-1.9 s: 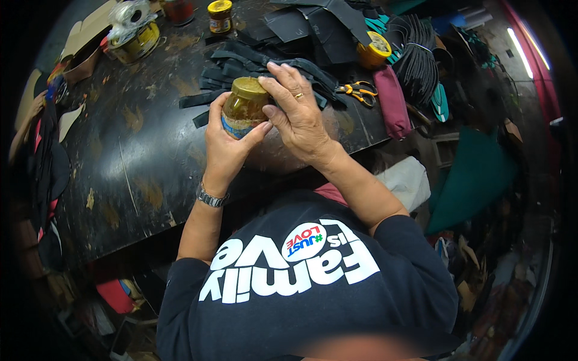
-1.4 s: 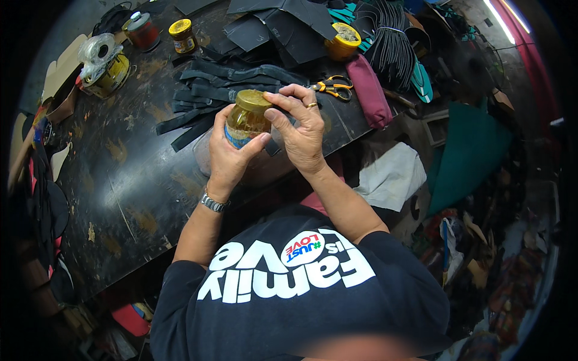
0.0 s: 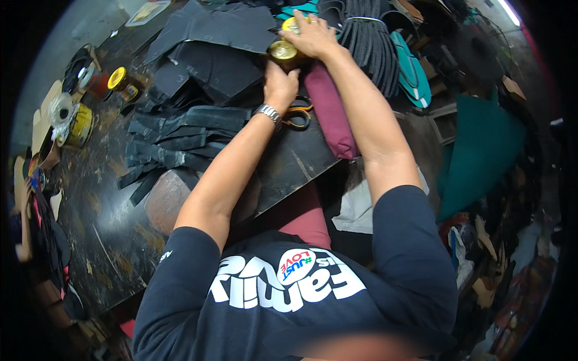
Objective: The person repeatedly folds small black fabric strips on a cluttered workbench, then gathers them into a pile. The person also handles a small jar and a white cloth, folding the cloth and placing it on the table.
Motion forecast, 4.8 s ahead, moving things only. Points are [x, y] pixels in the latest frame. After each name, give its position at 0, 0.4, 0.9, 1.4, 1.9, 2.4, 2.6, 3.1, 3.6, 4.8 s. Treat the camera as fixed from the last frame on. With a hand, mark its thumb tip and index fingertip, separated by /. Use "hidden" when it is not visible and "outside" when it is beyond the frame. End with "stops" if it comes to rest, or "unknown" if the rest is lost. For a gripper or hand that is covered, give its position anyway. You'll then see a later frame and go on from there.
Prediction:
yellow plastic tub: [296, 32] hidden hidden hidden hidden hidden hidden hidden [291, 43] [291, 43]
white cloth: [361, 206] [361, 206] [361, 206] [388, 205] [362, 236] [401, 166] [199, 209] [164, 188] [135, 157] [132, 258]
left hand: [299, 70]/[269, 52] [304, 76]/[265, 54] [340, 215]/[342, 198] [357, 205]/[352, 199] [263, 195]/[266, 169] [33, 223]/[35, 207] [60, 275]/[55, 253] [67, 259]/[65, 245] [42, 234]/[39, 233] [147, 312]/[138, 301]
right hand: [280, 34]/[298, 8] [354, 49]/[396, 13] [401, 216]/[420, 222] [393, 223]/[386, 221] [420, 230]/[416, 224] [500, 159]/[500, 140] [461, 154]/[470, 126] outside [267, 165]/[294, 93] [169, 206]/[160, 138]

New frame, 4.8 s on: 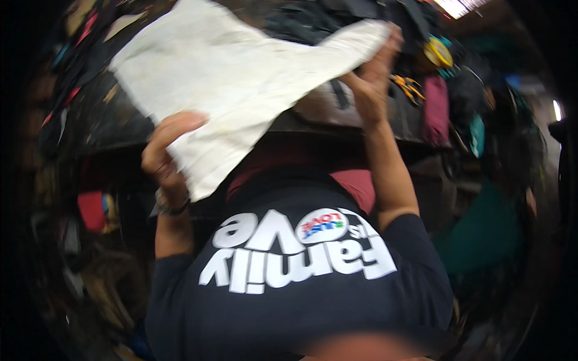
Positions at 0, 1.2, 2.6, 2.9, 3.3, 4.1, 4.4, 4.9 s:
white cloth: [226, 81] [196, 113] [174, 87] [166, 92] [160, 90] [154, 78] [158, 74] [154, 67]
left hand: [191, 143]/[193, 122] [164, 193]/[168, 178] [158, 155]/[158, 138] [122, 136]/[114, 122] [133, 131]/[129, 122] [129, 145]/[121, 131] [117, 118]/[119, 115] [137, 112]/[133, 108]
right hand: [335, 63]/[381, 25] [288, 137]/[255, 83] [265, 80]/[223, 63] [219, 50]/[204, 24] [220, 97]/[176, 87] [227, 75]/[180, 71] [196, 43]/[179, 17] [197, 67]/[160, 63]

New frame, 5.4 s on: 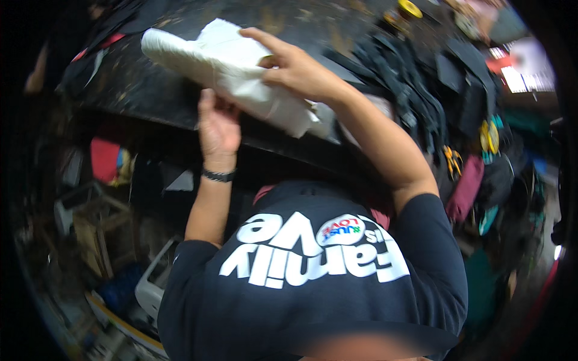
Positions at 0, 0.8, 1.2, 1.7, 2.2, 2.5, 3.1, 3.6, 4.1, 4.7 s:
white cloth: [230, 74] [428, 138] [467, 177] [458, 176] [445, 172] [449, 176] [452, 174] [452, 176] [482, 167] [496, 166]
pink zippered pouch: [464, 188] [464, 188] [465, 192] [468, 210] [480, 239] [475, 231] [410, 255] [427, 257] stops
tied bundle of black soles: [495, 180] [495, 180] [495, 180] [495, 180] [495, 180] [495, 180] [495, 180] [494, 160] [489, 164] [491, 230]
left hand: [201, 93]/[212, 80] [426, 123]/[423, 96] [472, 177]/[480, 155] [477, 170]/[487, 150] [462, 168]/[459, 136] [436, 184]/[453, 147] [448, 174]/[461, 142] [455, 178]/[466, 150] [500, 163]/[503, 134] [502, 156]/[499, 146]
right hand: [265, 81]/[242, 34] [428, 186]/[465, 155] [464, 192]/[490, 186] [467, 212]/[492, 209] [472, 245]/[493, 251] [465, 241]/[486, 248] [408, 254]/[428, 254] [498, 157]/[523, 165] [494, 161]/[518, 169] [512, 232]/[509, 241]

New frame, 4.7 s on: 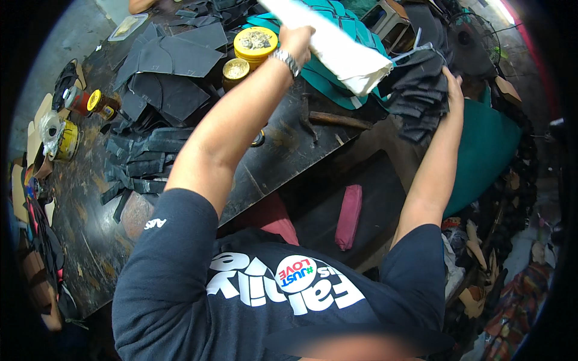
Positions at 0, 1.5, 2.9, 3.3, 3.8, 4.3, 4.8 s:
tied bundle of black soles: [418, 88] [306, 47] stops
hammer with wooden handle: [334, 120] [319, 123] [310, 123] stops
yellow and black scissors: [257, 138] [257, 138] [244, 135] [246, 138] [249, 137] [249, 142] [259, 146]
small jar with yellow lid: [103, 106] [103, 106] [103, 106] [111, 94] [123, 88] [114, 89] [114, 89]
left hand: [314, 26]/[306, 22] [235, 231]/[240, 222] [111, 108]/[92, 105] [124, 91]/[107, 91] [125, 91]/[115, 85] [117, 174]/[117, 172] [126, 180]/[123, 174]
right hand: [439, 62]/[451, 71] [345, 144]/[346, 119] [274, 144]/[264, 116] [265, 148]/[266, 120] [263, 149]/[267, 121] [264, 160]/[272, 135] [315, 153]/[333, 131]

